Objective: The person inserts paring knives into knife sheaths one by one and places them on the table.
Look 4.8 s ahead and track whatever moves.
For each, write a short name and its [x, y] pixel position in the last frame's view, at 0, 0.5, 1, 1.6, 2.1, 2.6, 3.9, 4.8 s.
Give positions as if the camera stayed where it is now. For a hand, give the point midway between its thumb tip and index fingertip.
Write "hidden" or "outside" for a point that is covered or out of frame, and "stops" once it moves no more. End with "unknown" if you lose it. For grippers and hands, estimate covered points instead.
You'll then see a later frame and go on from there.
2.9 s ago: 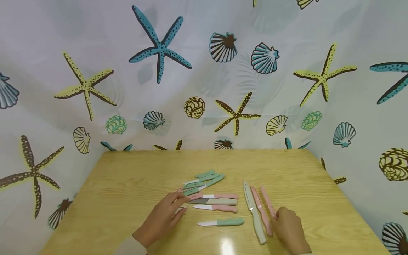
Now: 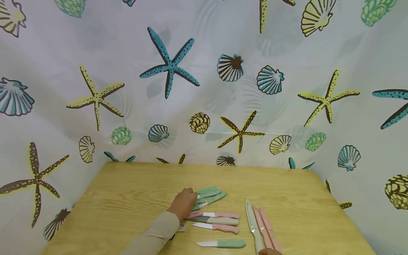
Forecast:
green-handled paring knife: [221, 244] [221, 244] [221, 244] [221, 244] [220, 243] [220, 242] [228, 226] [223, 229]
green knife sheath: [200, 200] [201, 199] [199, 197] [191, 208] [189, 215] [190, 217] [199, 220] [209, 226]
left hand: [198, 198] [199, 198] [198, 195] [192, 205] [190, 211] [192, 213] [201, 216] [208, 221]

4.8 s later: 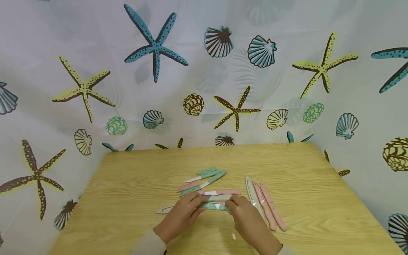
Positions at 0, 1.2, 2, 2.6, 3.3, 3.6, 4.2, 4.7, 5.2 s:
green-handled paring knife: [222, 207] [281, 204] stops
green knife sheath: [208, 205] [270, 188] stops
cream knife sheath: [166, 210] [166, 210] [181, 202] [179, 195] [177, 186] [175, 186] [181, 186] [178, 187] [178, 192]
left hand: [208, 200] [184, 197] [183, 204] [184, 195] [190, 190] stops
right hand: [229, 205] [282, 206] [268, 193] [245, 193] [236, 197] [229, 194] [219, 193] [217, 198] [220, 199]

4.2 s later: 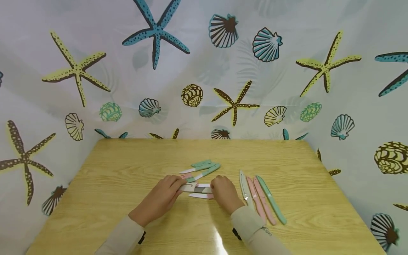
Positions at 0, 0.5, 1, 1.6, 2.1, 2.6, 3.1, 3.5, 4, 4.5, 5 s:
cream-handled steel knife: [208, 191] [207, 191] [212, 193] [221, 194] [228, 193] stops
right hand: [214, 187] [211, 191] [214, 192] [226, 190] [236, 193] [236, 196] [234, 199] [234, 199] [234, 198] stops

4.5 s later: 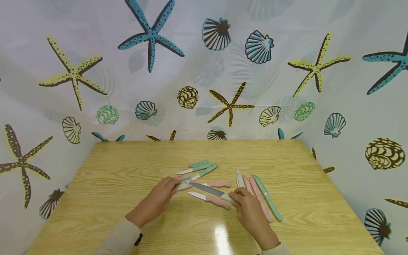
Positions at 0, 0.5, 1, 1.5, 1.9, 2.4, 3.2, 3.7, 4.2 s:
cream-handled steel knife: [222, 195] [224, 194] [223, 192] [211, 199] [206, 200] [206, 201] [252, 188] [279, 195] [277, 198]
cream knife sheath: [180, 187] [180, 187] [179, 190] [192, 197] [193, 199] [194, 199] [239, 175] [269, 182] [269, 183]
left hand: [182, 184] [182, 184] [182, 186] [193, 193] [195, 194] [194, 196] [180, 185] [182, 188] [182, 191]
right hand: [231, 196] [231, 194] [232, 192] [217, 199] [213, 201] [213, 201] [256, 191] [280, 199] [278, 201]

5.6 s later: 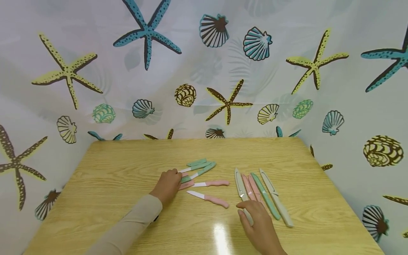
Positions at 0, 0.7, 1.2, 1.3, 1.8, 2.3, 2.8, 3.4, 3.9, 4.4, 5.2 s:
green-handled paring knife: [201, 172] [201, 172] [201, 172] [201, 172] [201, 172] [200, 172] [203, 177] [205, 176] [207, 177] [211, 182] [205, 186]
green knife sheath: [185, 179] [183, 179] [177, 178] [176, 178] [179, 182] [177, 185] [176, 186] [177, 186] [178, 183] [180, 184] [191, 186]
left hand: [184, 179] [181, 177] [177, 176] [177, 177] [178, 182] [177, 184] [176, 184] [177, 184] [179, 181] [180, 182] [190, 184]
right hand: [237, 206] [234, 208] [225, 194] [222, 191] [209, 177] [202, 173] [205, 175] [205, 174] [208, 174] [211, 179] [205, 184]

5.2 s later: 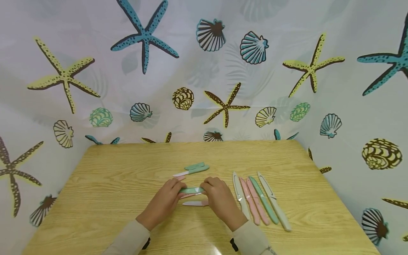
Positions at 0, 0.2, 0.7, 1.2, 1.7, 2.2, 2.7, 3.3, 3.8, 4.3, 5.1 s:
green-handled paring knife: [202, 190] [201, 191] [204, 193] [245, 183] [283, 195] [284, 200] stops
green knife sheath: [188, 191] [187, 191] [190, 192] [230, 173] [273, 180] [276, 186] stops
left hand: [188, 188] [188, 189] [189, 188] [176, 181] [174, 180] [175, 180] [176, 181] [177, 181] [175, 181] [174, 177] [182, 182]
right hand: [202, 188] [202, 189] [207, 191] [243, 182] [282, 195] [285, 202] [281, 193] [264, 201] [257, 204] [239, 201] [209, 197]

